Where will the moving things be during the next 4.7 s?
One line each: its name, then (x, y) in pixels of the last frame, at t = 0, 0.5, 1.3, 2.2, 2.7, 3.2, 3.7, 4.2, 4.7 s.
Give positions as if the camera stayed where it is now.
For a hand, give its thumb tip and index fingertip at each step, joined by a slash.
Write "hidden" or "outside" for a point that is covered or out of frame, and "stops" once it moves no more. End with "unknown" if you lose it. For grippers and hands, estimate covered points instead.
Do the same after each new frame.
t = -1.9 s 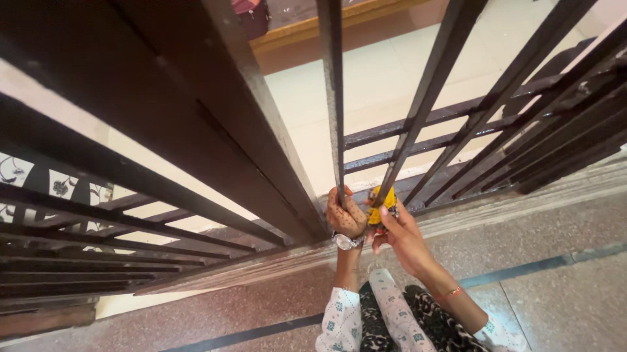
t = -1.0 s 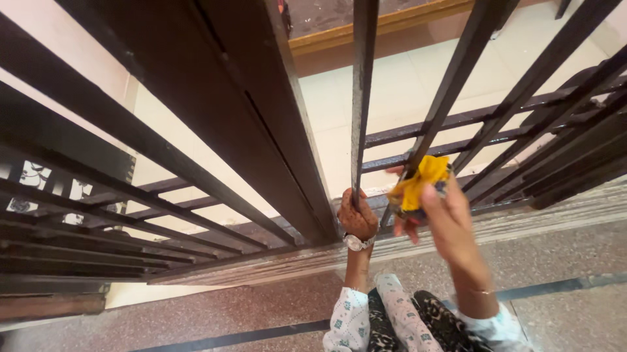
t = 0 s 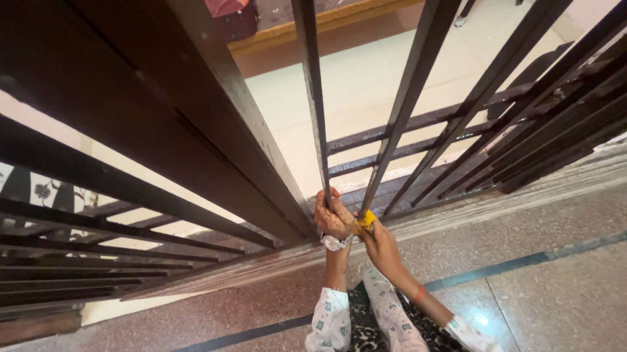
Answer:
yellow patterned cleaning cloth: (366, 221) (426, 203) (373, 196) (373, 222) (384, 170) (386, 173) (364, 199) (371, 224) (379, 191)
right hand: (362, 230)/(362, 217) (415, 203)/(452, 209) (371, 196)/(372, 193) (377, 235)/(366, 222) (349, 173)/(364, 161) (352, 177)/(350, 171) (341, 210)/(357, 207) (368, 236)/(365, 231) (342, 197)/(357, 183)

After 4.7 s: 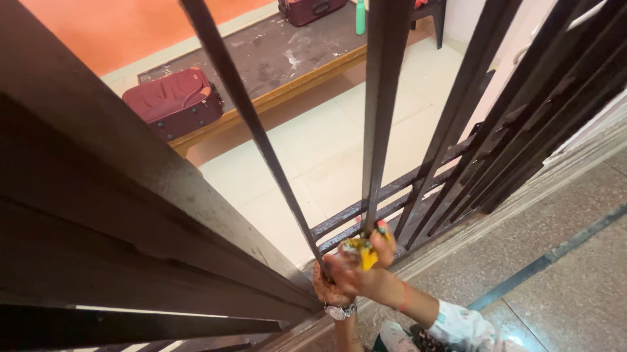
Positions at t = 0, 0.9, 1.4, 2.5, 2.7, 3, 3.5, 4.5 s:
yellow patterned cleaning cloth: (365, 248) (360, 271) (390, 268) (356, 250) (360, 255) (373, 275) (372, 237) (363, 260)
right hand: (333, 262)/(343, 248) (354, 288)/(354, 270) (393, 286)/(385, 280) (348, 268)/(337, 254) (355, 276)/(343, 261) (375, 290)/(374, 267) (359, 241)/(381, 221) (348, 262)/(360, 251)

